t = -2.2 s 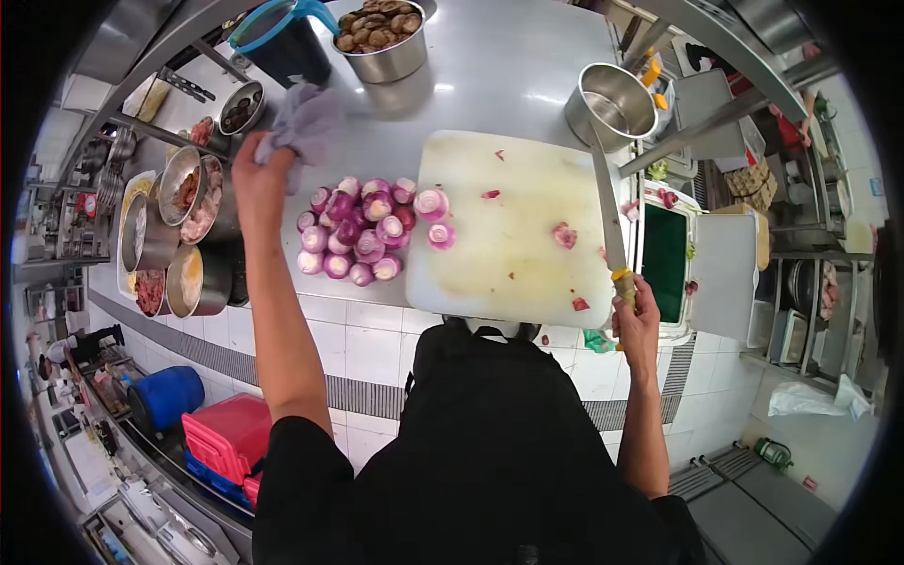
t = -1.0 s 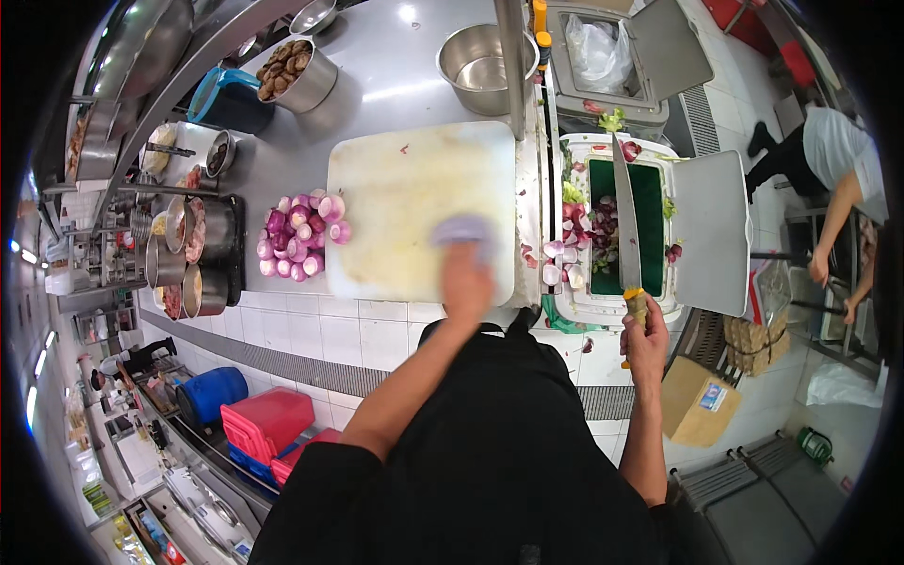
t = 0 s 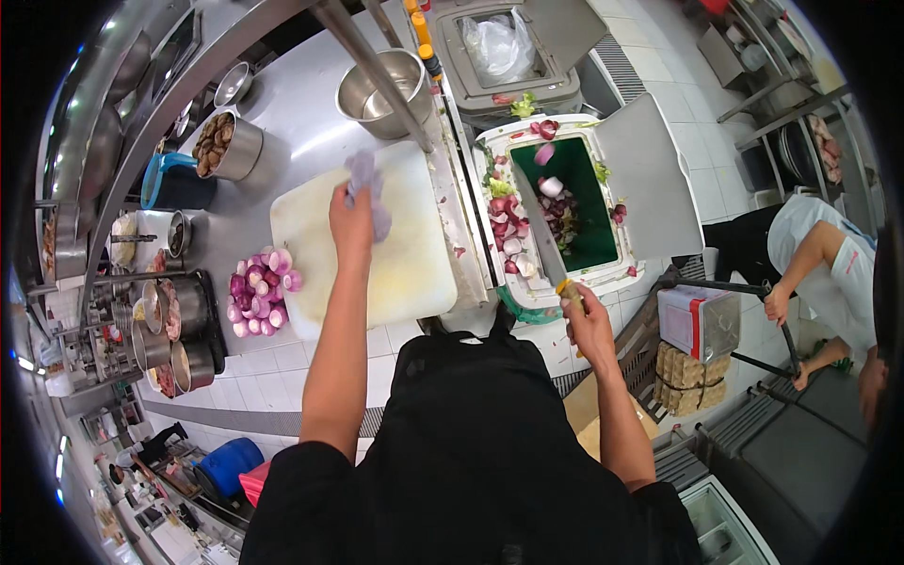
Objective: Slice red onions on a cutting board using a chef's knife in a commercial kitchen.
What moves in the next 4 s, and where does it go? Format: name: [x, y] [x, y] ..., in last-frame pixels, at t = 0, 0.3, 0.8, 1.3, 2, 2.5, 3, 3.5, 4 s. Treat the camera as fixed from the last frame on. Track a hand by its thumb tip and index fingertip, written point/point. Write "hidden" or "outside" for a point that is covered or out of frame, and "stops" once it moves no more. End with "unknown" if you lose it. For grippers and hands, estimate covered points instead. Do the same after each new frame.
chef's knife with yellow handle: [549, 251] [565, 242] [554, 244] [605, 309] [446, 268] [433, 285] [429, 282] [406, 250] [422, 242]
gray-purple cloth: [367, 192] [420, 171] [538, 221] [387, 184] [214, 316] stops
empty steel pot: [383, 93] [383, 93] [383, 93] [383, 93] [383, 93] [383, 93] [368, 104] stops
peeled red onion: [280, 260] [280, 260] [280, 260] [280, 260] [280, 260] [280, 260] [280, 260] [280, 260] [298, 249]
left hand: [369, 190]/[363, 184] [446, 190]/[439, 174] [540, 210]/[541, 208] [385, 173]/[394, 150] [214, 304]/[203, 305] [329, 175]/[318, 145] [363, 149]/[351, 119] [242, 283]/[236, 274] [310, 255]/[295, 241]
right hand: [560, 305]/[565, 289] [577, 290]/[579, 276] [550, 301]/[568, 278] [584, 358]/[597, 346] [463, 339]/[479, 324] [443, 334]/[466, 317] [438, 335]/[458, 338] [426, 297]/[441, 293] [451, 281]/[464, 258]

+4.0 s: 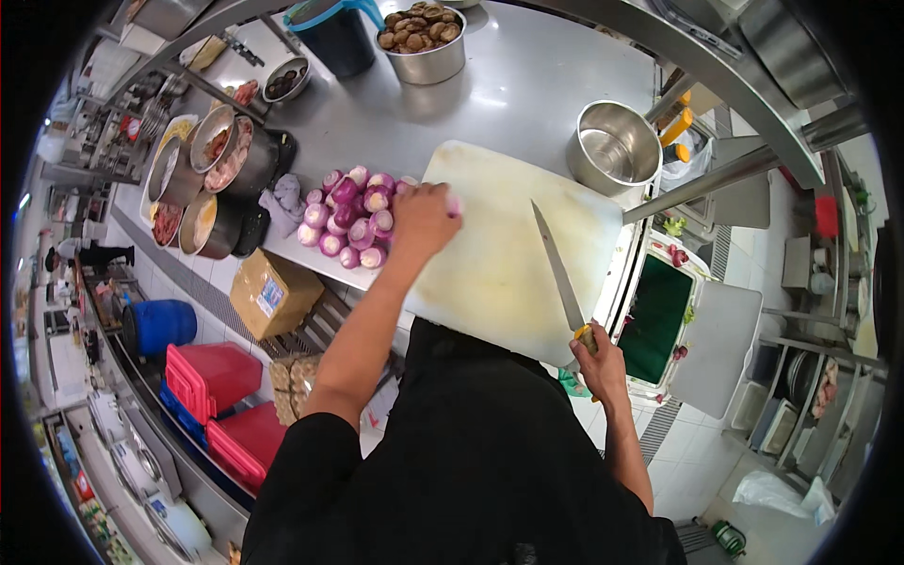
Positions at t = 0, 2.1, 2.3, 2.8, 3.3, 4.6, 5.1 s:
chef's knife with yellow handle: [566, 290] [591, 288] [575, 308] [556, 276] [560, 305] [541, 273] [541, 265]
peeled red onion: [448, 205] [532, 260] [522, 261] [538, 291] [541, 294] [536, 291] [527, 289]
left hand: [454, 219]/[445, 193] [535, 262]/[533, 232] [530, 280]/[528, 253] [529, 299]/[534, 279] [533, 301]/[540, 284] [534, 300]/[537, 284] [519, 286]/[520, 274]
right hand: [574, 342]/[588, 327] [587, 336]/[598, 332] [571, 357]/[582, 354] [557, 331]/[571, 313] [568, 351]/[582, 342] [546, 327]/[560, 320] [548, 308]/[561, 299]

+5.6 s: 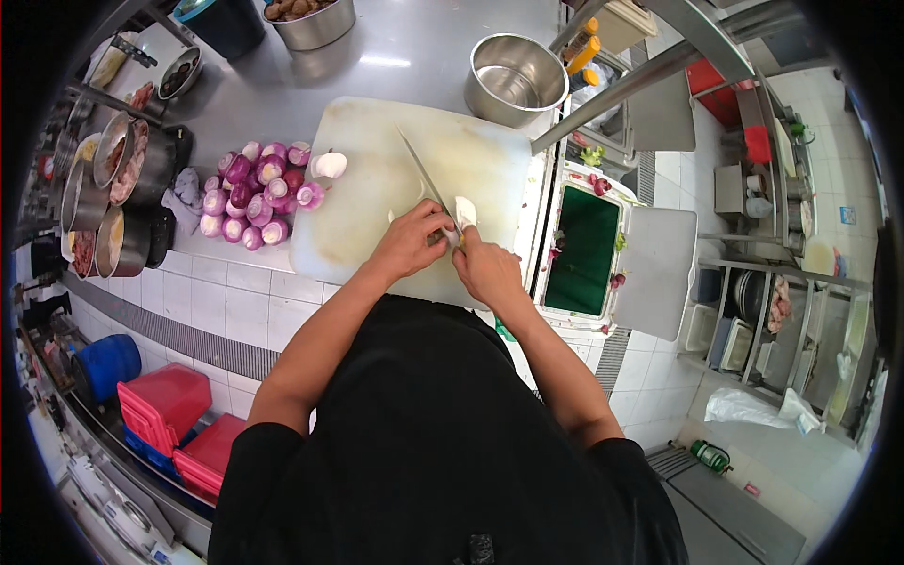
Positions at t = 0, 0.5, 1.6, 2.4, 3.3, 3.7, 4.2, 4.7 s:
chef's knife with yellow handle: [442, 206] [449, 222] [439, 210] [423, 236] [441, 232] [436, 224] [431, 220] [426, 206]
peeled red onion: [448, 234] [443, 228] [437, 231] [459, 216] stops
red onion half: [331, 165] [331, 165] [331, 165] [351, 159] [433, 238] stops
left hand: [446, 242]/[450, 229] [443, 238]/[444, 227] [438, 235]/[440, 227] [364, 170]/[352, 147] [426, 245]/[432, 230] stops
right hand: [460, 255]/[473, 244] [465, 270]/[478, 254] [454, 258]/[470, 249] [441, 280]/[453, 271] [463, 278]/[478, 268] [456, 276]/[470, 266] [452, 267]/[466, 256] [446, 253]/[458, 244]

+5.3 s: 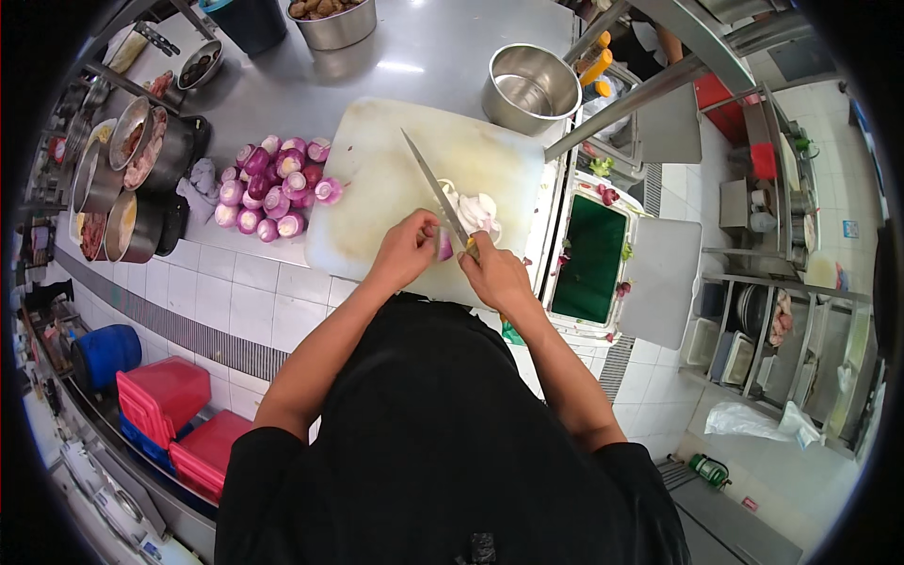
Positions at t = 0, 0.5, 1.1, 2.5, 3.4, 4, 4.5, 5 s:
chef's knife with yellow handle: [451, 212] [450, 212] [447, 212] [451, 250] [459, 236] [459, 233] [453, 215] [449, 218]
red onion half: [442, 244] [459, 240] [454, 234] [477, 213] stops
peeled red onion: [328, 191] [328, 191] [328, 191] [421, 224] [413, 233] [453, 241] stops
left hand: [437, 246]/[435, 232] [451, 245]/[457, 233] [447, 242]/[449, 232] [418, 231]/[416, 219] [414, 244]/[419, 226] [445, 248]/[448, 236] stops
right hand: [465, 257]/[476, 243] [469, 260]/[482, 253] [464, 257]/[476, 252] [482, 297]/[496, 288] [482, 290]/[489, 288] [478, 284]/[494, 273] [468, 262]/[483, 255] [464, 273]/[478, 266]

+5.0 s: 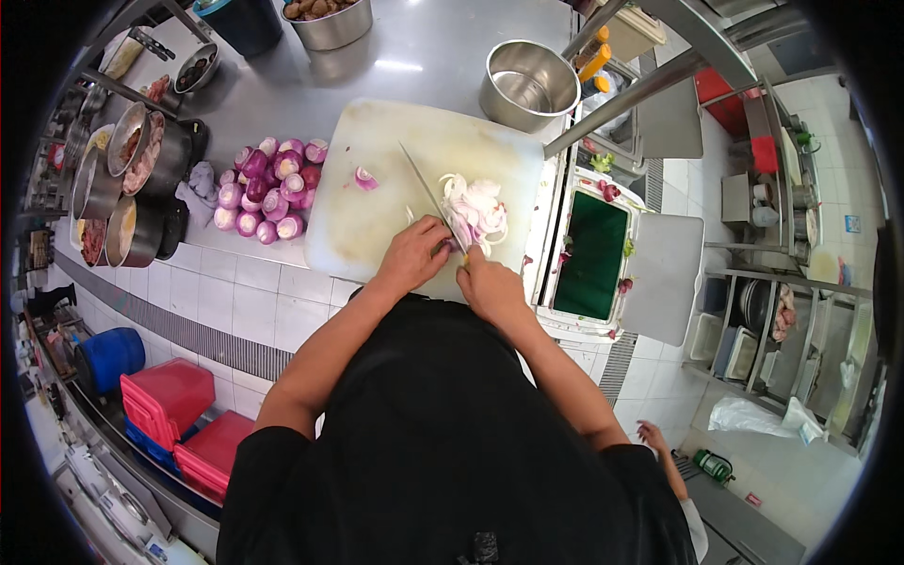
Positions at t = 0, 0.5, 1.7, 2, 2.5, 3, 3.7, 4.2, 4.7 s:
peeled red onion: [451, 244] [449, 244] [474, 219] stops
red onion half: [364, 178] [364, 178] [437, 242] [443, 241] [444, 241] [443, 239] [433, 247] [446, 242] [449, 242]
right hand: [463, 274]/[477, 267] [457, 269]/[471, 260] [464, 258]/[477, 249] [466, 280]/[481, 271] [463, 270]/[479, 261] [458, 258]/[471, 249] stops

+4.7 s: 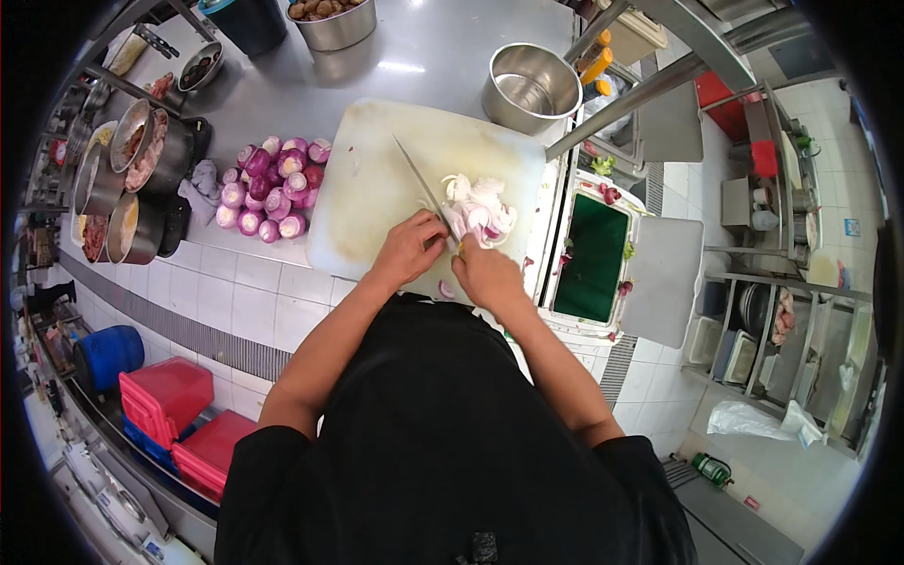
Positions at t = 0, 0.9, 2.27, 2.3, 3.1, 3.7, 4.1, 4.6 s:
chef's knife with yellow handle: [438, 209] [453, 240] [462, 264] [462, 264] [416, 228] [451, 230] [447, 223] [439, 214]
red onion half: [449, 242] [453, 206] stops
peeled red onion: [277, 205] [277, 205] [404, 225] [404, 225] [409, 218] [414, 216] [426, 247] [444, 246]
left hand: [441, 243]/[442, 235] [297, 240]/[282, 224] [408, 233]/[402, 215] [408, 233]/[402, 216] [407, 233]/[399, 215] [401, 199]/[394, 176] [424, 256]/[423, 235] [443, 256]/[444, 238]
right hand: [457, 261]/[471, 252] [489, 282]/[496, 277] [494, 311]/[509, 304] [493, 312]/[508, 304] [444, 273]/[456, 266] [466, 286]/[481, 277] [467, 274]/[479, 258] [465, 262]/[477, 255]

